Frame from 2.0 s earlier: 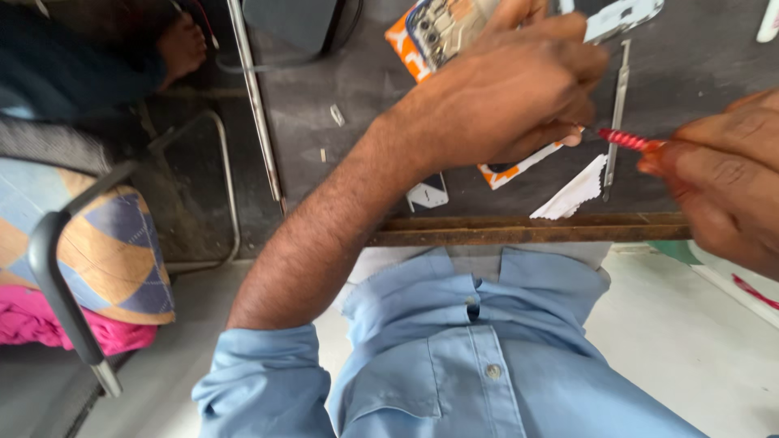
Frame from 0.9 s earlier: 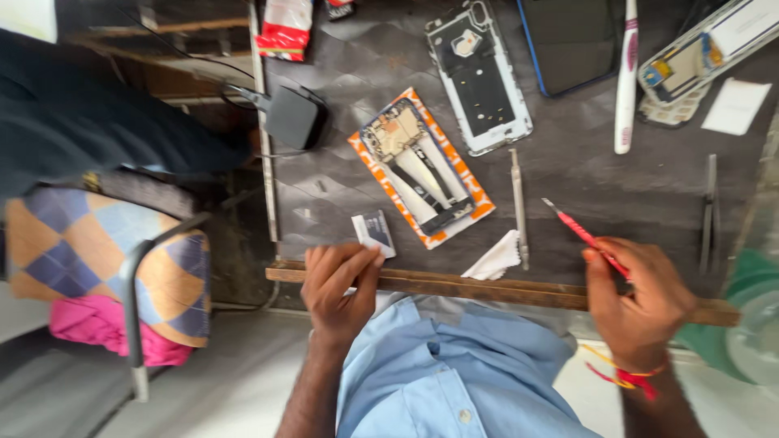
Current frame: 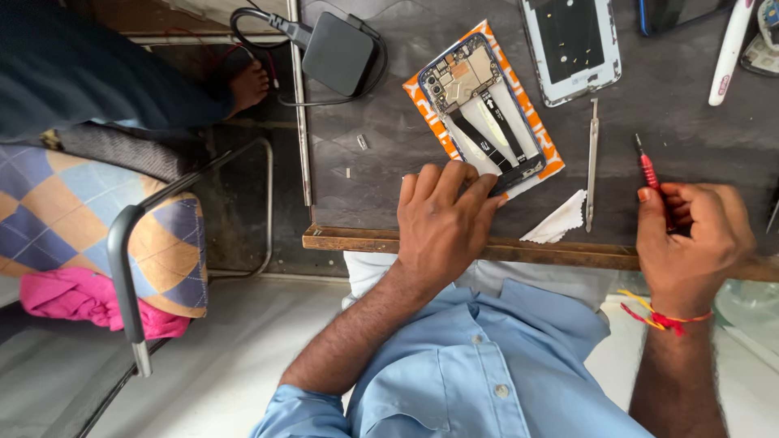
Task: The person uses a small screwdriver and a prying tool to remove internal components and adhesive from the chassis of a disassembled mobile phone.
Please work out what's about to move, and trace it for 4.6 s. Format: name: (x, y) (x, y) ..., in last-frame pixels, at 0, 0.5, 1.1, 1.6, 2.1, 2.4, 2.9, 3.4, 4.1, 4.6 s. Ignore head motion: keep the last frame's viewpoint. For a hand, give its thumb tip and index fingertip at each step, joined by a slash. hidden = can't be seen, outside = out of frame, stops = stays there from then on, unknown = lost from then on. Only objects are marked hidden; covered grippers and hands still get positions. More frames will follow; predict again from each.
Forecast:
small red screwdriver: (650, 175) (650, 167) (630, 190) (613, 208) stops
open blue phone chassis: (482, 116) (485, 101) (485, 103) (500, 97) (506, 92) (503, 95) (498, 99) (494, 109) (504, 124) (504, 124)
left hand: (502, 200)/(495, 176) (493, 180)/(492, 165) (505, 180)/(489, 162) (494, 182)/(476, 159) (483, 185)/(456, 151) (483, 186)/(461, 154) (507, 188)/(484, 150) (508, 184)/(492, 163) (470, 313)/(483, 289) (65, 177)/(134, 149)
right hand: (653, 195)/(665, 201) (649, 194)/(662, 195) (533, 175)/(535, 137) (527, 174)/(532, 142) (534, 162)/(541, 131) (535, 164)/(539, 129) (540, 165)/(538, 136) (539, 163)/(533, 139) (619, 119)/(614, 106) outside

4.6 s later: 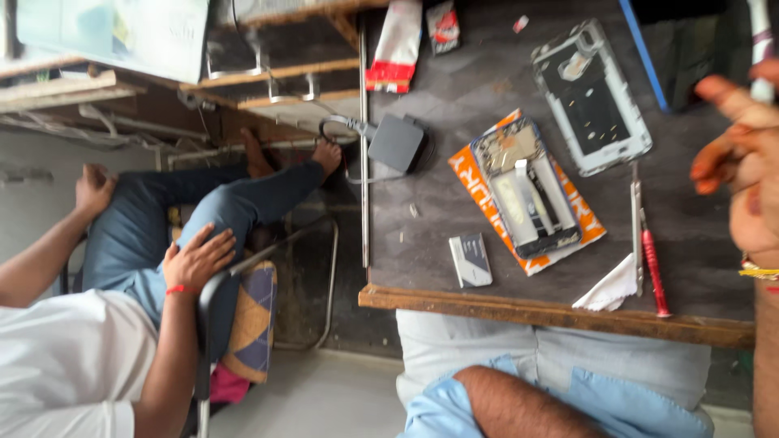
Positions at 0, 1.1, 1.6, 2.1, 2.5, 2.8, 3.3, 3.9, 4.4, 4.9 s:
open blue phone chassis: (526, 189) (526, 189) (526, 189) (526, 189) (526, 189) (526, 189) (526, 189) (526, 189) (526, 189) (500, 179)
blue smartphone with black screen: (682, 43) (676, 35) (448, 278) (196, 290) (192, 294) (191, 287) (127, 305) hidden hidden hidden
left hand: (167, 225)/(220, 206) (619, 336)/(625, 285) (410, 271)/(451, 224) (133, 320)/(171, 260) (136, 319)/(176, 269) (145, 305)/(173, 260) (84, 334)/(97, 297) (388, 177)/(395, 178) (492, 112)/(478, 113) (469, 100)/(456, 104)
right hand: (742, 156)/(729, 99) (650, 97)/(739, 42) (463, 334)/(496, 247) (668, 267)/(677, 261) (648, 264)/(657, 268) (646, 270)/(655, 264) (653, 275)/(675, 236) (624, 256)/(635, 251) (589, 236)/(593, 227) (480, 186)/(504, 168)

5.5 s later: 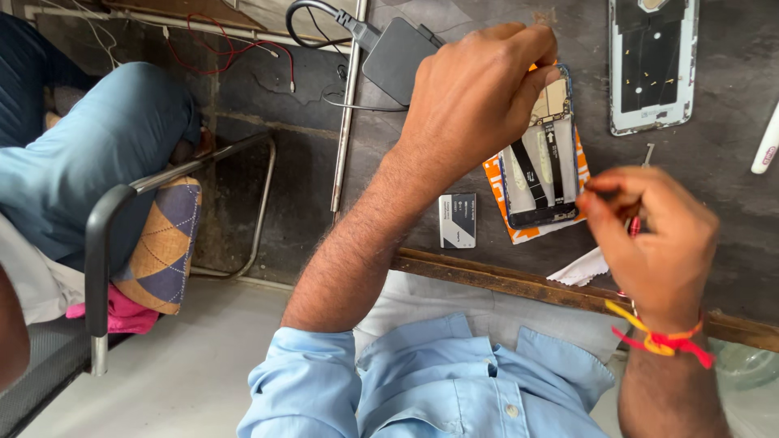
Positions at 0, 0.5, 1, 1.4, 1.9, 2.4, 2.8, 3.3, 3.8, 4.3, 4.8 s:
open blue phone chassis: (538, 148) (542, 145) (543, 143) (544, 143) (544, 142) (542, 146) (544, 147) (551, 156) (551, 156) (552, 142) (543, 137)
phone motherboard: (550, 97) (543, 94) (550, 93) (556, 92) (558, 92) (564, 80) (577, 61) (629, 180) (734, 249) (677, 255) (704, 231)
left hand: (554, 70)/(538, 61) (515, 104)/(527, 69) (521, 129)/(553, 75) (526, 115)/(548, 76) (522, 115)/(524, 98) (538, 100)/(552, 63) (534, 77)/(567, 42) (558, 171)/(623, 160) (612, 104)/(657, 89) (552, 154)/(556, 154) (510, 183)/(544, 164)
right hand: (585, 195)/(601, 189) (568, 218)/(588, 195) (567, 219)/(585, 195) (565, 220)/(586, 196) (566, 218)/(586, 196) (565, 219)/(584, 197) (566, 221)/(585, 199) (678, 181)/(638, 159) (766, 261)/outside (708, 248)/(738, 228) (578, 224)/(593, 186)

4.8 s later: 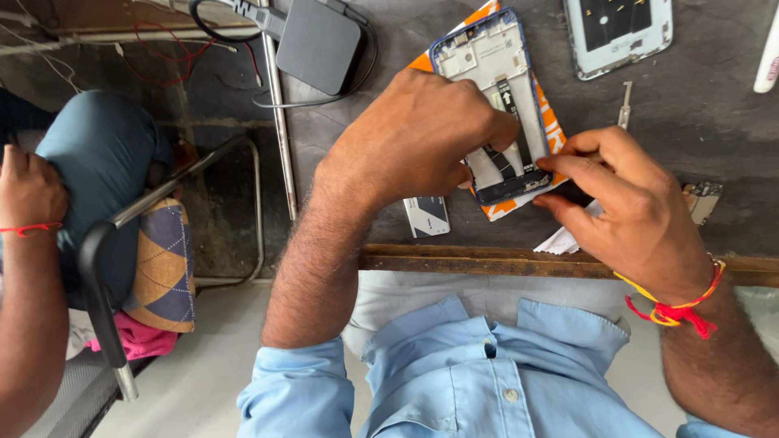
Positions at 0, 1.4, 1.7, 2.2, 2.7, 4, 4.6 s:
open blue phone chassis: (492, 109) (495, 110) (492, 107) (502, 103) (502, 109) (508, 126) (514, 130)
metal prying tool: (624, 112) (616, 150) (647, 132) (685, 143) (667, 171) (622, 145) (572, 173)
left hand: (459, 171)/(489, 145) (471, 175)/(496, 142) (470, 174)/(500, 136) (469, 173)/(562, 128) (469, 186)/(563, 122) (473, 195)/(554, 126) (486, 174)/(538, 135)
right hand: (541, 203)/(547, 160) (611, 131)/(630, 136) (663, 125)/(674, 124) (703, 148)/(694, 144) (683, 184)/(668, 178) (637, 150)/(634, 147) (575, 176)/(576, 178)

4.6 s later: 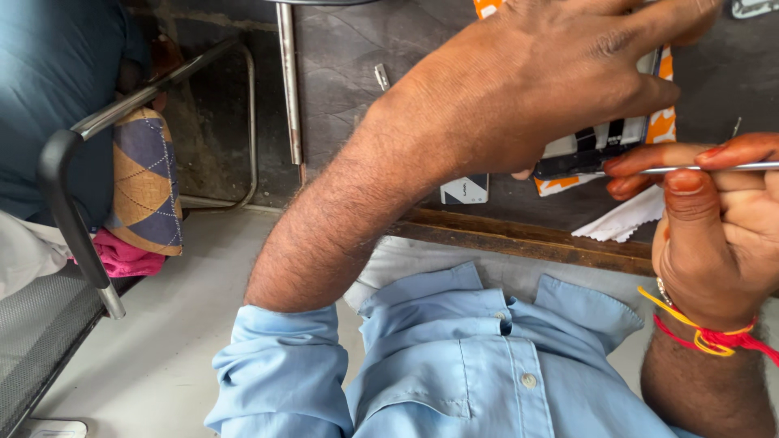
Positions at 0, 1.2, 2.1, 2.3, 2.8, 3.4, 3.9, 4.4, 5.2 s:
open blue phone chassis: (596, 91) (586, 95) (585, 104) (578, 106) (585, 99) (603, 62) (593, 96) (594, 85) (562, 105)
metal prying tool: (688, 168) (755, 85) (724, 76) (713, 71) outside (724, 120) (701, 134) (730, 139) (767, 246)
left hand: (549, 145)/(640, 105) (522, 156)/(661, 100) (518, 163)/(695, 24) (528, 138)/(702, 17) (507, 161)/(697, 37) (592, 215)/(541, 99) (542, 159)/(508, 70) (509, 115)/(564, 63) (449, 105)/(600, 73)
right hand: (684, 171)/(672, 169) (727, 105)/(727, 94) (708, 81)/(707, 79) (700, 76)/(694, 73) (733, 138)/(720, 140) (687, 131)/(679, 120) (655, 143)/(650, 131) (637, 164)/(649, 133) outside/(757, 223)

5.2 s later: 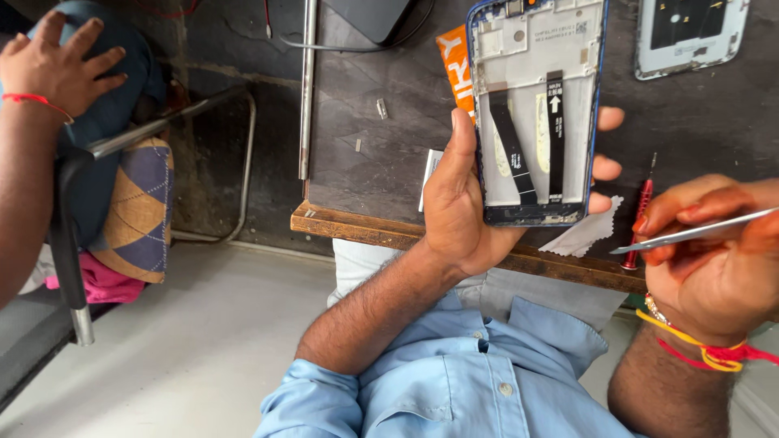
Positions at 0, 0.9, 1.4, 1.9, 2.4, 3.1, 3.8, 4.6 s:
open blue phone chassis: (537, 109) (555, 120) (585, 126) (579, 132) (579, 135) (574, 141) (562, 148) (559, 154)
metal prying tool: (696, 231) (628, 229) (622, 187) (609, 191) (603, 194) (600, 220) (585, 220) (587, 236)
left hand: (451, 104)/(563, 90) (476, 119)/(582, 94) (515, 135)/(573, 130) (516, 134)/(569, 128) (515, 131)/(568, 125) (520, 126)/(576, 128) (516, 132)/(571, 140) (510, 125)/(572, 126)
right hand: (736, 218)/(687, 216) (593, 236)/(611, 222) (601, 200)/(608, 180) (599, 202)/(600, 182) (595, 203)/(598, 183) (609, 225)/(612, 212) (567, 236)/(559, 221) (545, 246)/(537, 228)

